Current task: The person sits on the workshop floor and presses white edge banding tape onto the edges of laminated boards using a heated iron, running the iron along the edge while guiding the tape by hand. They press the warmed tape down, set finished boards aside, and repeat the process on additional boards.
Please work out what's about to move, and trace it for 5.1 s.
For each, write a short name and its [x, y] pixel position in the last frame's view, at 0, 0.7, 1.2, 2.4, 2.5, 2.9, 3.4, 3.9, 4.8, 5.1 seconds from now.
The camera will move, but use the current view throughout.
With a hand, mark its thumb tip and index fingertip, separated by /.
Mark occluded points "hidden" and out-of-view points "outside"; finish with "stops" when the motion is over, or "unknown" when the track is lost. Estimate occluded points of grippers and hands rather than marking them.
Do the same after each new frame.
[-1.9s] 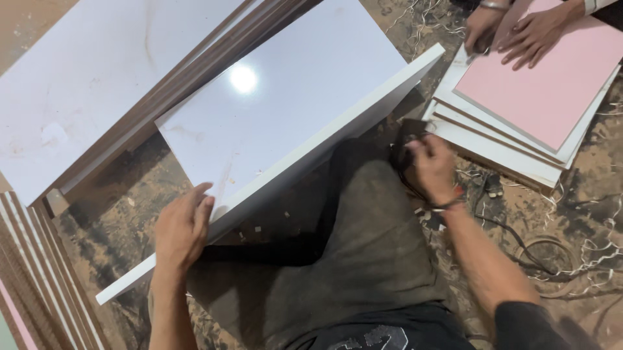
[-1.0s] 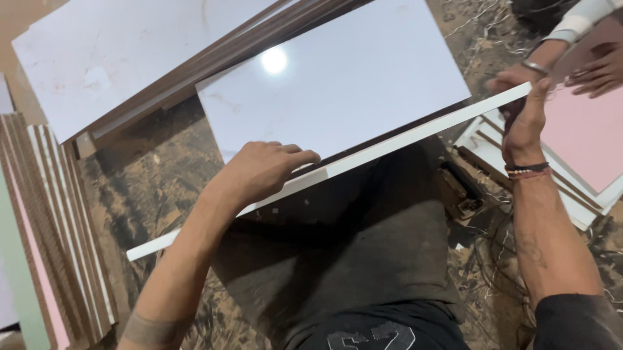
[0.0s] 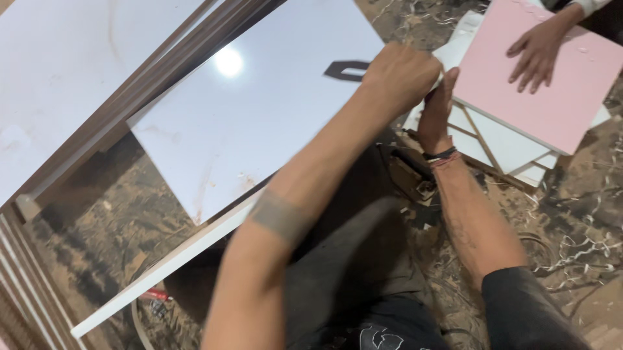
white laminated board: [255, 202] [241, 212] [231, 221] [200, 245] [237, 214] [292, 176] [282, 183] [263, 187] [414, 220] [524, 215]
flat slotted metal blade: [358, 71] [330, 215] [329, 105] [230, 255] [301, 270] [345, 262] stops
left hand: [428, 74]/[426, 74] [308, 232]/[304, 220] [71, 334]/[72, 311] [109, 319]/[84, 316] [117, 316]/[89, 314] [172, 271]/[161, 255] [196, 237]/[188, 217] [184, 257]/[172, 237] [296, 224]/[281, 194] [471, 269]/[457, 230]
right hand: [460, 64]/[422, 50] [321, 240]/[317, 199] [304, 159]/[283, 164] [211, 271]/[209, 258] [290, 280]/[288, 269] [292, 234]/[270, 215] [286, 181]/[275, 171] [291, 154]/[295, 154] [560, 286]/[550, 260] [599, 273]/[571, 248]

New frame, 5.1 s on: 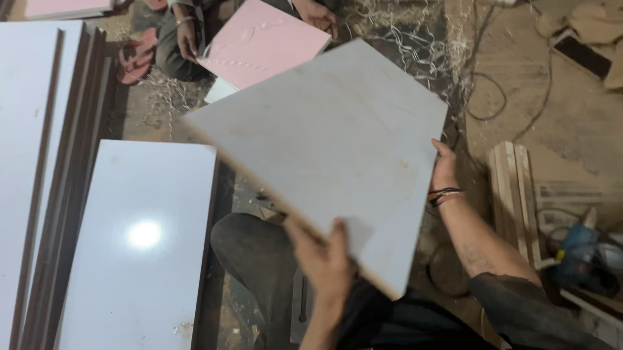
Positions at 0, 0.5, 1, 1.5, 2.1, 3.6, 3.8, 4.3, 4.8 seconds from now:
white laminated board: [341, 156] [400, 98] [436, 60] [424, 55] [414, 60] hidden hidden hidden [254, 165]
white laminated board: [141, 248] [141, 248] [141, 248] [141, 248] [141, 248] [121, 295] [116, 298] [92, 321] [101, 341]
left hand: [338, 225]/[310, 210] [385, 164]/[373, 160] [377, 202]/[372, 187] [267, 242]/[265, 232] [227, 293]/[226, 283] outside outside outside outside
right hand: [433, 133]/[411, 134] [464, 143]/[444, 144] [466, 126]/[465, 123] [449, 81]/[445, 83] [406, 111]/[403, 106] [186, 275]/[139, 281] [185, 268]/[138, 279] [185, 266]/[135, 259] [108, 233]/[94, 220]

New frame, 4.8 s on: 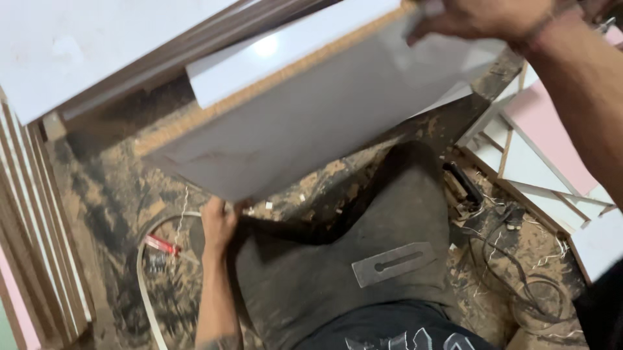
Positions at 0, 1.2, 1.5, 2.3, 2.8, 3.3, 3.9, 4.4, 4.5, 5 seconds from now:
white laminated board: [311, 112] [280, 181] [289, 178] [308, 174] [304, 179] [290, 181] [312, 175] [293, 175] [290, 175] [283, 181]
electric iron with black handle: [461, 187] [461, 187] [461, 187] [461, 187] [461, 187] [461, 187] [457, 191] [521, 169] [560, 137] [530, 94]
white edge banding tape: [141, 272] [81, 328] [55, 255] [214, 238] [289, 189] [341, 207] [440, 195] [369, 208] [356, 209] [316, 214]
left hand: [248, 198]/[241, 187] [146, 234]/[136, 233] [94, 240]/[89, 224] [169, 222]/[173, 207] [118, 236]/[130, 220] [422, 152]/[430, 126] [452, 116]/[455, 111] [450, 117]/[450, 114] [450, 116]/[450, 114] [454, 113]/[451, 112]
right hand: [410, 55]/[415, 32] [307, 170]/[309, 156] [290, 179]/[289, 161] [421, 122]/[416, 106] [510, 97]/[504, 83] [506, 100]/[499, 80] [451, 167]/[456, 162] [562, 126]/[547, 139] [614, 99]/[594, 114] [552, 29]/[554, 35]

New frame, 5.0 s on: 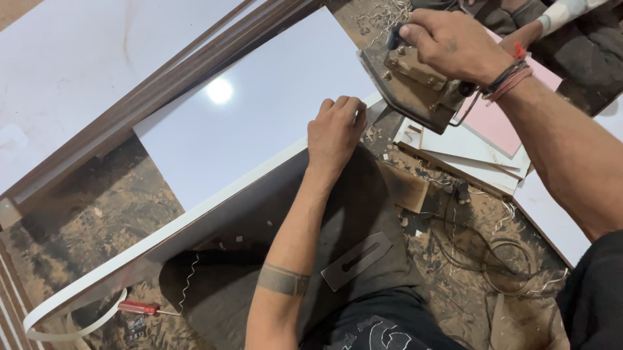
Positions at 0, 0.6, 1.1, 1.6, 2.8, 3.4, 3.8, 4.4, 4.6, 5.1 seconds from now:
electric iron with black handle: [414, 83] [373, 94] [379, 91] [270, 160] [409, 73] [220, 200] [338, 113] [339, 114] [259, 177] [302, 142]
white edge banding tape: [209, 204] [196, 213] [194, 212] [152, 243] [201, 209] [123, 263] [198, 210] [201, 210] [199, 212] [203, 209]
left hand: [362, 111]/[359, 111] [324, 137]/[317, 139] [319, 137]/[312, 139] [237, 194]/[230, 196] [194, 220]/[185, 218] stops
right hand: [406, 31]/[413, 35] [366, 43]/[376, 44] [370, 39]/[381, 39] [253, 114]/[269, 108] [405, 26]/[410, 35] [194, 170]/[205, 158] [335, 78]/[332, 75] [332, 82]/[330, 80] [236, 146]/[243, 139] [286, 115]/[291, 109]

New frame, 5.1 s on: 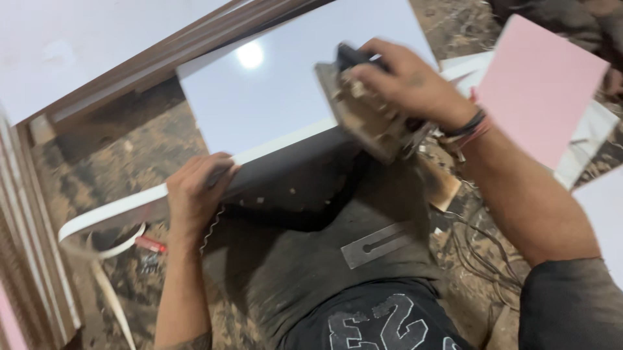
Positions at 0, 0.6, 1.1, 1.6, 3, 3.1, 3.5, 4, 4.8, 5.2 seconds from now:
white laminated board: [277, 157] [285, 152] [288, 151] [286, 154] [287, 146] [291, 148] [284, 153] [276, 151] [270, 157] [271, 156]
electric iron with black handle: [368, 105] [485, 153] [438, 174] stops
white edge banding tape: [245, 157] [272, 146] [270, 147] [268, 151] [272, 147] [229, 169] [255, 160] [198, 181] [266, 152] [269, 152]
left hand: [236, 166]/[228, 164] [265, 157]/[255, 147] [397, 104]/[390, 93] [400, 101]/[392, 94] [267, 143]/[252, 129] [302, 120]/[286, 102] [405, 68]/[383, 48] [257, 128]/[252, 136] [263, 125]/[258, 127] [263, 125]/[258, 127]
right hand: [357, 73]/[360, 69] [472, 124]/[471, 118] [435, 124]/[442, 104] [456, 76]/[452, 72] [418, 32]/[407, 45] [421, 28]/[405, 44] [417, 36]/[410, 45] [250, 121]/[255, 104] [471, 42]/[450, 68] [460, 71]/[475, 72]

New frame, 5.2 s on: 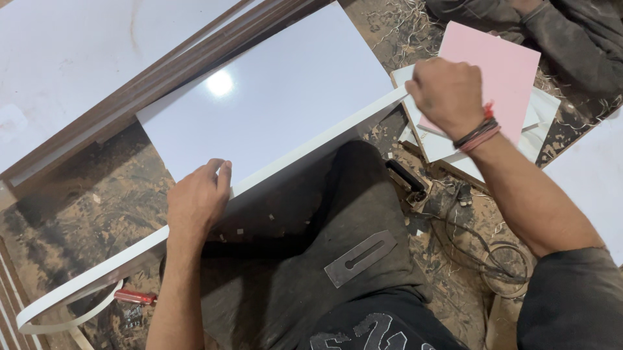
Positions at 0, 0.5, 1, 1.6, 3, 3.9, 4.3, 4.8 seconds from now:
white laminated board: [238, 192] [237, 194] [234, 194] [240, 187] [337, 126] [343, 118] [335, 129] [335, 123]
electric iron with black handle: [407, 182] [407, 182] [407, 182] [407, 182] [407, 182] [433, 154] [398, 84] [284, 146]
white edge banding tape: [236, 189] [234, 190] [236, 188] [174, 224] [212, 199] [169, 224] [169, 226] [164, 229]
left hand: [225, 164]/[222, 165] [225, 166]/[223, 165] [226, 166]/[224, 165] [218, 160]/[218, 179] [279, 170]/[260, 164] [238, 187]/[234, 182] [238, 187]/[235, 183] [236, 187]/[230, 185]
right hand: [405, 85]/[419, 85] [414, 81]/[412, 89] [421, 75]/[424, 83] [246, 154]/[241, 148] [386, 100]/[379, 69] [435, 123]/[435, 117] [401, 33]/[399, 39] [257, 101]/[274, 104]

